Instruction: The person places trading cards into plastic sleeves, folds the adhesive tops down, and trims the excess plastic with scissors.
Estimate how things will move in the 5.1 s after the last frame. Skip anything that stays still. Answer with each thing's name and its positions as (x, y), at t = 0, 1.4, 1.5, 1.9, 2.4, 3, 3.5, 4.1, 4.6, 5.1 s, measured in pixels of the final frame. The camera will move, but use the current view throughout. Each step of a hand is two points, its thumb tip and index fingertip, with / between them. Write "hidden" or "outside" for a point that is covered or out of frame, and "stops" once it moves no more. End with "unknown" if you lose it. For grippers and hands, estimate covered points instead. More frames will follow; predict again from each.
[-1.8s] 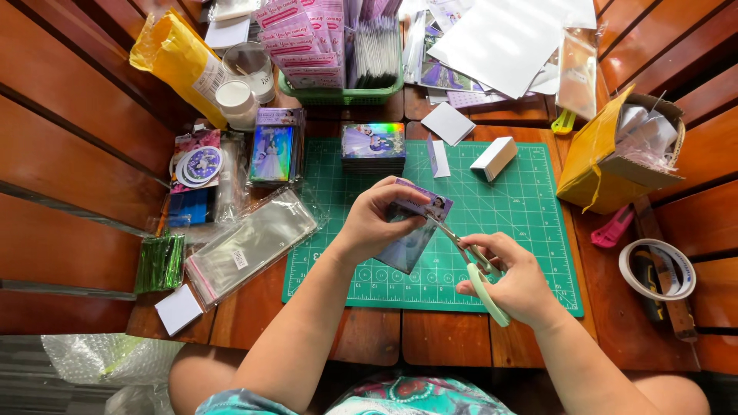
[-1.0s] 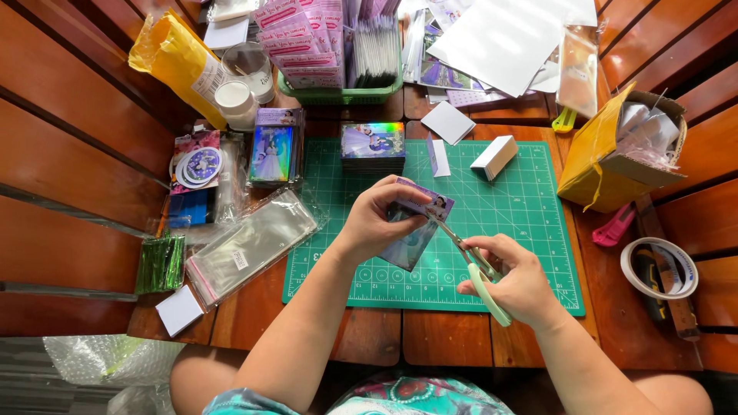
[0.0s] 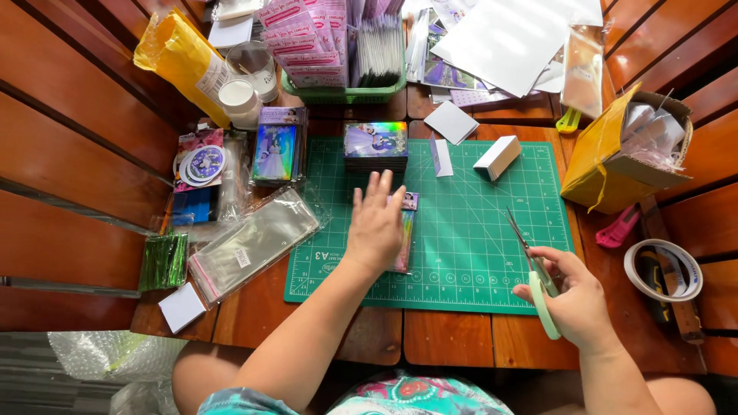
sleeved holographic card with purple header: (402, 233) (358, 237) stops
sleeved holographic card with purple header: (276, 146) (276, 146) (276, 146) (276, 146) (276, 146) (276, 146) (276, 146) (276, 143) (281, 141) (291, 136)
left hand: (398, 212)/(404, 188) (434, 232)/(413, 193) (422, 221)/(416, 190) (437, 236)/(420, 194) (291, 147)/(290, 137) (289, 145)/(255, 145) (267, 156)/(252, 162) (283, 131)/(255, 131) (289, 137)/(256, 123) (272, 120)/(295, 123)

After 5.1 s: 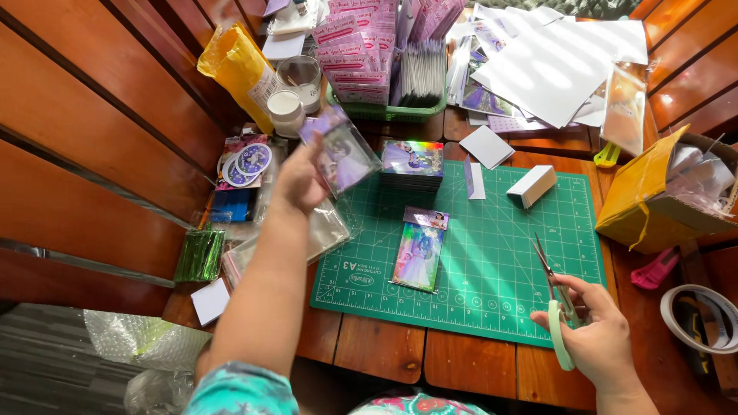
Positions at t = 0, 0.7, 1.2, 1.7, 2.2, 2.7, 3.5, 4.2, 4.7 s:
scissors with pale green handles: (553, 289) (516, 301) (506, 305) (505, 303) (504, 304) (500, 303) (493, 303) (503, 304) (545, 306)
sleeved holographic card with purple header: (340, 150) (426, 218) (427, 221) (429, 221) (430, 221) (436, 222) (441, 228) (433, 224) (422, 245)
left hand: (317, 131)/(337, 136) (431, 227)/(433, 210) (432, 229)/(432, 218) (436, 230)/(436, 216) (435, 229)/(436, 217) (442, 232)/(442, 218) (445, 236)/(446, 226) (436, 228)/(440, 222) (426, 246)/(397, 206)
right hand: (532, 317)/(551, 280) (507, 330)/(523, 280) (501, 336)/(511, 288) (501, 333)/(511, 287) (499, 333)/(510, 287) (498, 330)/(503, 287) (493, 329)/(495, 289) (504, 335)/(507, 289) (539, 339)/(551, 292)

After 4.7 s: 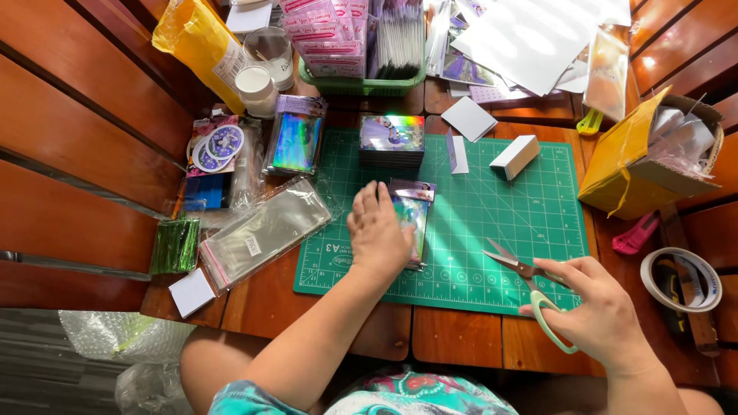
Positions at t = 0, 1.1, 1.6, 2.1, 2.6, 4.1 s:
left hand: (412, 224)/(380, 185) (449, 228)/(448, 186) (457, 261)/(447, 185) (452, 262)/(447, 201) (430, 280)/(436, 229) (407, 176)/(407, 172)
right hand: (526, 311)/(537, 264) (511, 314)/(524, 266) (516, 311)/(531, 263) (527, 311)/(543, 265) (524, 309)/(539, 263) (524, 302)/(539, 260)

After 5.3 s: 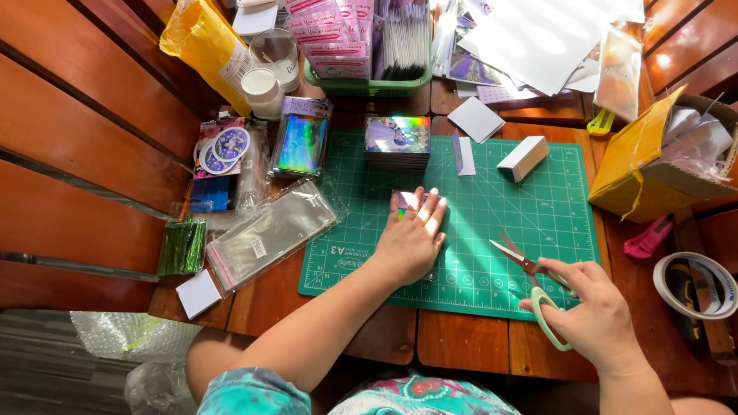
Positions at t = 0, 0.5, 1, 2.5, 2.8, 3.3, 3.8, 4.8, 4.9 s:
scissors with pale green handles: (536, 274) (530, 274) (530, 274) (530, 274) (530, 273) (530, 273) (504, 266) (504, 259) (504, 258)
sleeved holographic card with purple header: (302, 137) (302, 137) (302, 137) (302, 137) (301, 128) (294, 131) (379, 169) (426, 186) (427, 186)
left hand: (444, 233)/(444, 202) (447, 238)/(440, 195) (447, 238)/(435, 196) (323, 143)/(280, 118) (323, 143)/(285, 132) (312, 139)/(284, 135) (387, 188)/(381, 171) (435, 207)/(429, 191) (435, 206)/(430, 191)
right hand: (526, 305)/(540, 262) (523, 305)/(535, 266) (521, 305)/(535, 265) (521, 304)/(534, 265) (522, 302)/(535, 264) (521, 302)/(536, 264) (500, 286)/(507, 250) (503, 286)/(509, 246) (503, 285)/(509, 244)

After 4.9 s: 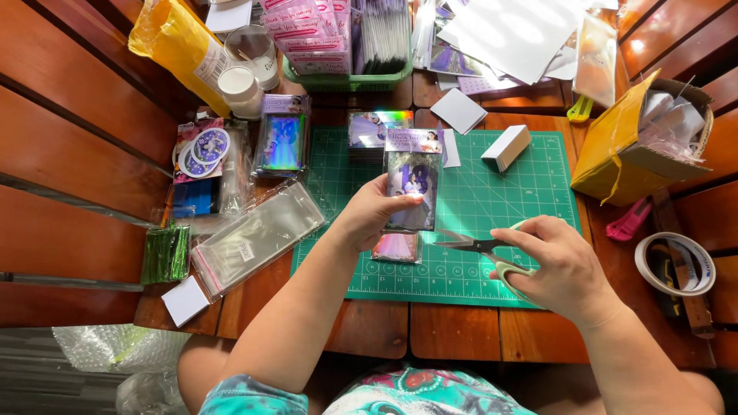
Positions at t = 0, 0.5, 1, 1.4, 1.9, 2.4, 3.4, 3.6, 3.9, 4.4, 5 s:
scissors with pale green handles: (491, 248) (493, 244) (490, 242) (489, 243) (482, 246) (481, 246) (525, 258) (519, 259) (523, 259) stops
sleeved holographic card with purple header: (412, 180) (407, 173) (409, 173) (411, 173) (424, 179) (424, 179) (398, 219) stops
left hand: (421, 200)/(416, 185) (417, 193)/(411, 177) (419, 193)/(412, 179) (421, 194)/(415, 179) (430, 202)/(424, 185) (432, 198)/(423, 186) (403, 221)/(366, 182) (409, 192)/(417, 170) (430, 199)/(430, 173) (435, 209)/(430, 174) (448, 227)/(429, 172)
right hand: (491, 275)/(496, 234) (496, 269)/(500, 230) (490, 268)/(497, 227) (489, 270)/(495, 229) (484, 269)/(485, 233) (485, 258)/(480, 231) (522, 286)/(530, 243) (516, 287)/(526, 247) (516, 286)/(529, 247) (517, 285)/(529, 247) (525, 279)/(533, 240)

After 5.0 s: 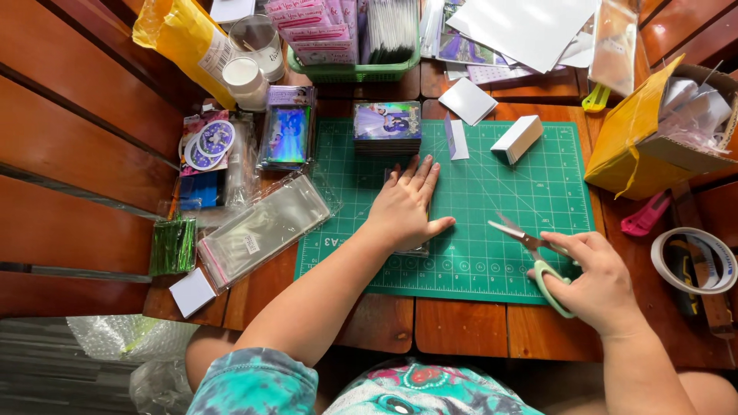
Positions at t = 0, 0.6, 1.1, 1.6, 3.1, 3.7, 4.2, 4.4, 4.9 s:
scissors with pale green handles: (536, 249) (560, 238) (568, 237) stops
sleeved holographic card with purple header: (406, 213) (407, 214) (410, 214) (440, 211) (437, 189) (408, 219) (406, 211) stops
left hand: (455, 220)/(437, 164) (411, 176)/(418, 154) (414, 181)/(411, 173) (442, 182)/(434, 188) (436, 183)/(432, 176) (396, 188)/(386, 173) (430, 205)/(428, 177) (434, 200)/(431, 170) (436, 205)/(432, 171)
right hand: (535, 274)/(544, 235) (569, 250)/(572, 218) (458, 200)/(459, 171) (455, 186)/(458, 179) (463, 203)/(465, 196) (422, 190)/(426, 185) (453, 197)/(458, 186) (489, 232)/(492, 221) (508, 272)/(507, 267)

